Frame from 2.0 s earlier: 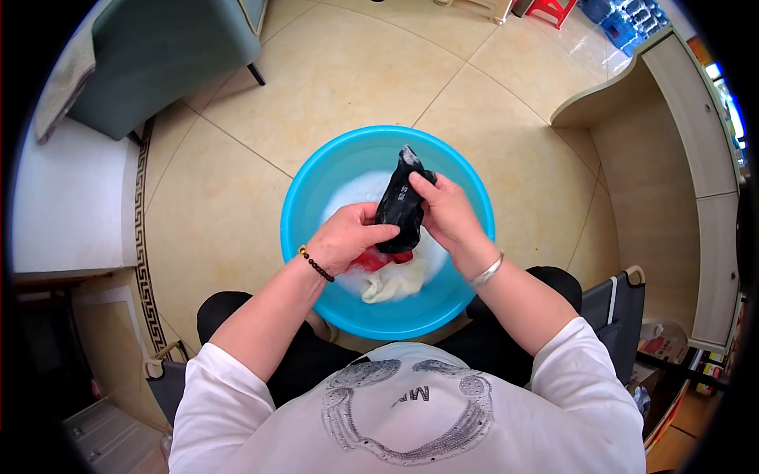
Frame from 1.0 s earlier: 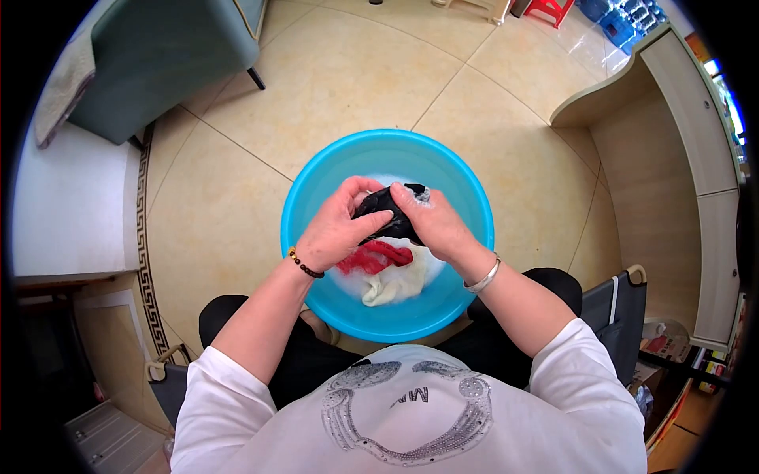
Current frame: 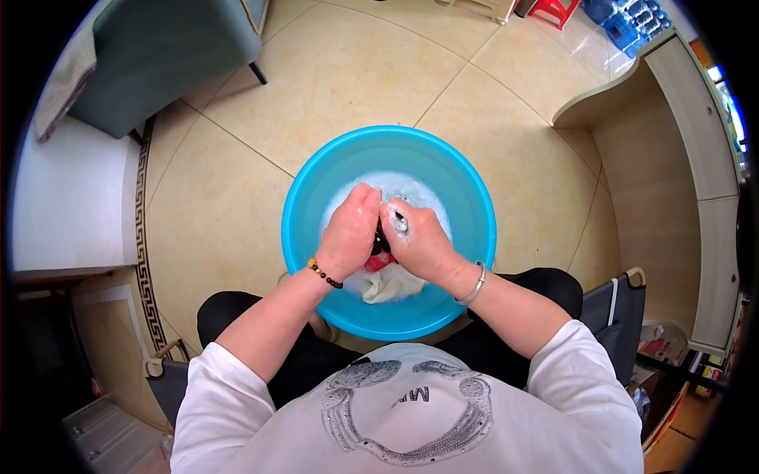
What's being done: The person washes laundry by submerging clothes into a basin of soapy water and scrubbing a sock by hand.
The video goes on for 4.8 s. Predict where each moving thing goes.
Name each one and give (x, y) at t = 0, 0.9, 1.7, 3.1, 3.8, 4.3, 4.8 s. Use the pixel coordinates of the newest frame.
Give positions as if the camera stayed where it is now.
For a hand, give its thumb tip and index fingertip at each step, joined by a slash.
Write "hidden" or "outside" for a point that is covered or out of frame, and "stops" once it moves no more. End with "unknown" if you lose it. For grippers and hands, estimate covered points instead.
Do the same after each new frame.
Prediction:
black sock: (382, 231) (388, 205) (392, 201) (390, 216) (397, 203) (399, 192) (409, 195)
left hand: (376, 195)/(377, 206) (367, 204)/(357, 179) (372, 212)/(375, 197) (377, 217)/(377, 201) (398, 178)/(415, 183) (366, 154)/(420, 183) (384, 185)/(412, 199)
right hand: (380, 217)/(386, 219) (415, 187)/(427, 174) (399, 226)/(396, 213) (411, 226)/(406, 212) (410, 193)/(404, 182) (390, 201)/(399, 184) (398, 191)/(412, 196)

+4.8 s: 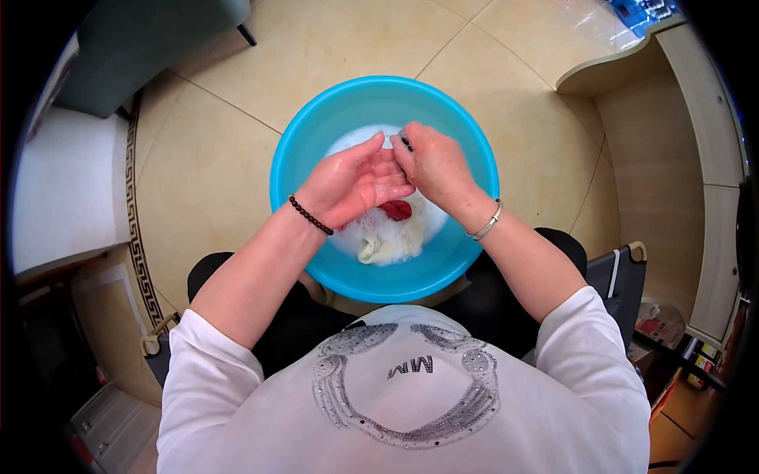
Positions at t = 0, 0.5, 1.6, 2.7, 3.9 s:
black sock: (407, 146) (403, 164) (388, 137) (386, 148) (393, 154)
left hand: (378, 133)/(410, 149) (398, 164)/(412, 157) (356, 127)/(362, 108) (367, 130)/(370, 129) (373, 143)/(375, 138)
right hand: (395, 141)/(410, 147) (391, 137)/(406, 145) (425, 127)/(418, 115) (421, 124)/(411, 116) (417, 121)/(411, 136)

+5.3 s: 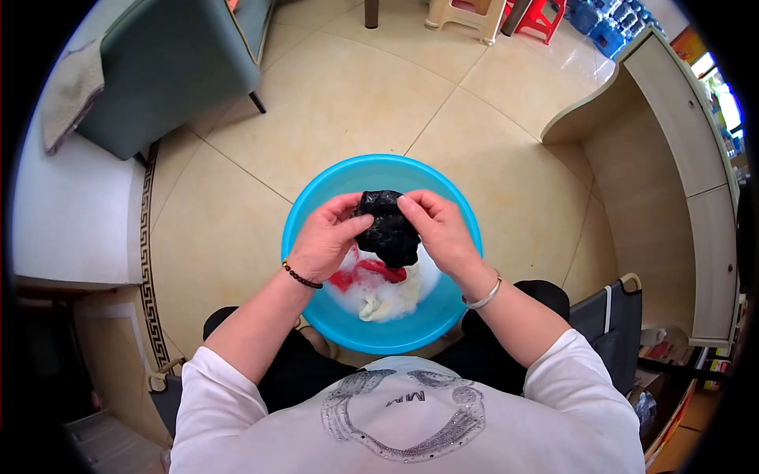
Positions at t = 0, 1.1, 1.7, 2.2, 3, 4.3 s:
black sock: (387, 228) (380, 243) (388, 236) (382, 231) (382, 240) (377, 244)
left hand: (368, 219)/(371, 197) (363, 215)/(371, 214) (349, 205)/(357, 211) (370, 218)/(374, 216) (380, 222)/(391, 217) (377, 226)/(388, 227)
right hand: (400, 205)/(395, 210) (386, 217)/(383, 222) (395, 209)/(386, 213) (380, 230)/(383, 221) (401, 196)/(395, 212) (388, 217)/(390, 210)

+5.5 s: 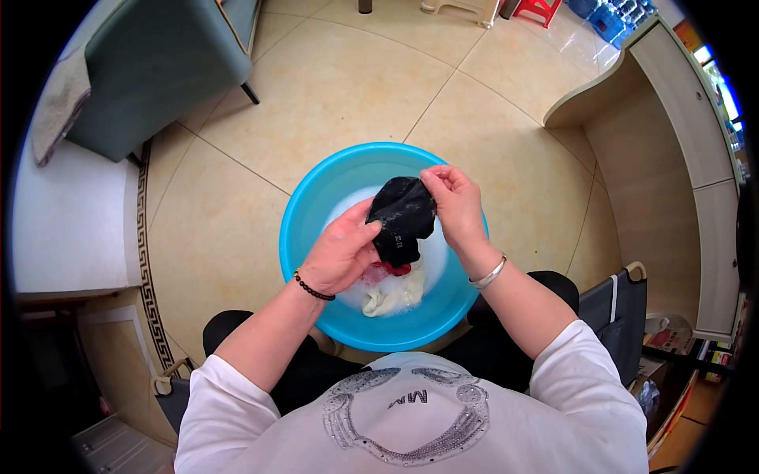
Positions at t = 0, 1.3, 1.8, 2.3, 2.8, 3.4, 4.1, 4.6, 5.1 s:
black sock: (401, 218) (381, 234) (392, 234) (377, 230) (395, 215) (398, 225) (371, 207) (392, 218) (393, 225)
left hand: (380, 221)/(394, 196) (371, 214)/(376, 208) (370, 203)/(386, 202) (360, 199)/(382, 203) (388, 224)/(393, 216) (391, 228)/(400, 227) (359, 207)/(379, 199) (381, 216)/(384, 196) (386, 216)/(395, 216)
right hand: (423, 174)/(425, 176) (379, 226)/(389, 218) (408, 185)/(400, 200) (393, 220)/(393, 210) (417, 182)/(413, 187) (402, 185)/(405, 201) (390, 215)/(386, 201) (406, 185)/(393, 195) (402, 187)/(401, 208)

